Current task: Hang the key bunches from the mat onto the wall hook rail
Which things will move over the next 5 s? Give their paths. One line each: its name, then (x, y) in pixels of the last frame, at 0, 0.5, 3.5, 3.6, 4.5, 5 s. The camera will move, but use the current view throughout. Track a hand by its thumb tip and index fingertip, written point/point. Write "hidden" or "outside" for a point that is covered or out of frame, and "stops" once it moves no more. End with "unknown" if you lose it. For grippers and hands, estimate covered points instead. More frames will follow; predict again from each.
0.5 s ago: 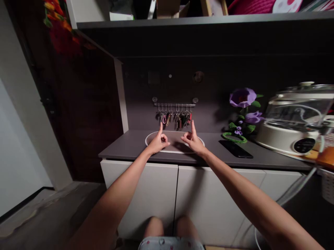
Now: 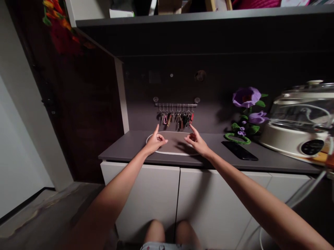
black-headed key bunch: (159, 116) (159, 116) (161, 135) hidden hidden hidden
key bunch with pink loop strap: (164, 119) (164, 119) (166, 137) (165, 138) (162, 138) (162, 138)
key bunch with brown and gold fob: (169, 119) (169, 119) (163, 142) (160, 142) stops
key bunch with brown leather fob: (177, 122) (177, 122) (174, 141) (177, 143) (176, 142) hidden
key bunch with dark green strap: (186, 121) (186, 121) (182, 137) (186, 140) hidden hidden
left hand: (167, 141)/(158, 125) (164, 118)/(157, 114) (162, 132)/(163, 131) (162, 132)/(162, 132) (169, 129)/(165, 130) (157, 127)/(155, 140)
right hand: (186, 139)/(190, 125) (190, 116)/(194, 114) (180, 131)/(178, 133) (183, 130)/(183, 133) (175, 133)/(176, 138) (193, 128)/(193, 142)

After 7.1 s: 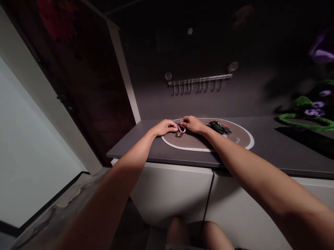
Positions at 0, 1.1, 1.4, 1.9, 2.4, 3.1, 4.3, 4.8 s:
black-headed key bunch: hidden (174, 120) (176, 119) (176, 116) (175, 96) (174, 95) (174, 98) (174, 98)
left hand: (178, 130)/(178, 131) (175, 116)/(173, 117) (176, 116)/(174, 117) (175, 115)/(175, 115) (170, 114)/(169, 117) (171, 117)/(170, 120) (172, 120)/(173, 120) (175, 125)/(174, 125)
right hand: (180, 123)/(180, 125) (177, 118)/(178, 119) (178, 118)/(179, 119) (177, 113)/(179, 115) (176, 92)/(177, 93) (176, 89)/(177, 89) (178, 104)/(178, 102) (181, 121)/(180, 122)

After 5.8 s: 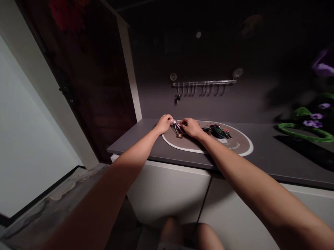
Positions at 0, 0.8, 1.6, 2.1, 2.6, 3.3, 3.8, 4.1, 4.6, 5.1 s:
key bunch with pink loop strap: (178, 127) (177, 125) (182, 123) (186, 110) (183, 100) (183, 103) (184, 103) stops
left hand: (172, 120)/(173, 122) (174, 115)/(175, 116) (175, 113)/(175, 114) (174, 117)/(175, 120) (175, 118)/(178, 121) (174, 118)/(176, 121) (174, 118)/(175, 121) (173, 118)/(174, 121) (177, 120)/(179, 120) (183, 123)/(184, 124)
right hand: (182, 125)/(180, 125) (179, 119)/(179, 119) (182, 112)/(183, 115) (186, 99)/(186, 102) (186, 91)/(185, 91) (184, 95)/(184, 95) (184, 96)/(185, 97) unknown

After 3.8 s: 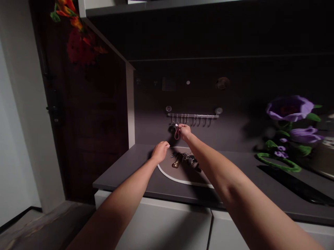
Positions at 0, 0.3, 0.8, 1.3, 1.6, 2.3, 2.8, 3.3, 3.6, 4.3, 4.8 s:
small key bunch with reddish tag: hidden hidden hidden hidden hidden hidden (180, 151) (181, 151) (183, 149) (187, 134) (183, 126)
left hand: (168, 145)/(169, 149) (167, 145)/(168, 148) (172, 147)/(173, 147) (176, 150)/(177, 151) (176, 152)/(177, 153) (175, 148)/(176, 150) (177, 145)/(177, 146) (178, 146)/(179, 146) (179, 145)/(179, 146) (172, 145)/(174, 147) (171, 145)/(173, 147)

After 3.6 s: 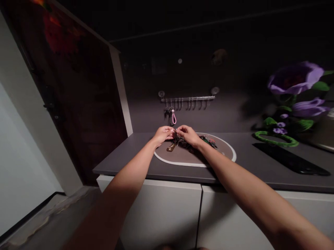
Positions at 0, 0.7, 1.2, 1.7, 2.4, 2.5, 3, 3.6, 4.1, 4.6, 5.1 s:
small key bunch with reddish tag: (175, 133) (179, 117) (176, 110) stops
left hand: (174, 130)/(174, 131) (167, 130)/(170, 132) (166, 130)/(169, 132) (166, 130)/(169, 133) (166, 131)/(168, 133) (166, 131)/(169, 133) (167, 132)/(170, 133) (171, 138)/(173, 137) (171, 139)/(173, 138) (170, 137)/(172, 136) (172, 133)/(174, 133)
right hand: (176, 131)/(177, 132) (178, 112)/(180, 114) (177, 106)/(178, 105) (176, 107)/(177, 107) (176, 111)/(176, 111) (175, 111)/(177, 112) (178, 120)/(179, 118) (180, 135)/(178, 135) (178, 137)/(176, 138) stops

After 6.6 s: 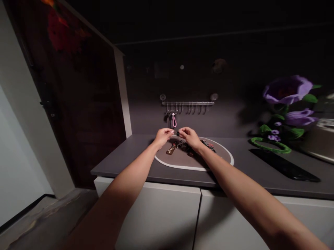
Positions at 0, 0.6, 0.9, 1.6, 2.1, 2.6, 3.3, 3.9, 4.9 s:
small dark key bunch: (177, 134) (181, 117) (180, 112) (179, 114) stops
left hand: (174, 131)/(175, 132) (175, 136)/(176, 138) (174, 137)/(175, 138) (174, 137)/(175, 138) (173, 137)/(174, 139) (173, 137)/(174, 138) (174, 138)/(175, 139) (177, 142)/(178, 142) (172, 144)/(173, 144)
right hand: (178, 130)/(180, 132) (181, 114)/(182, 115) (182, 110)/(181, 109) (181, 111)/(181, 110) (180, 114)/(180, 113) (182, 117)/(183, 115) (182, 128)/(182, 127) (182, 140)/(182, 138) (181, 140)/(180, 139)

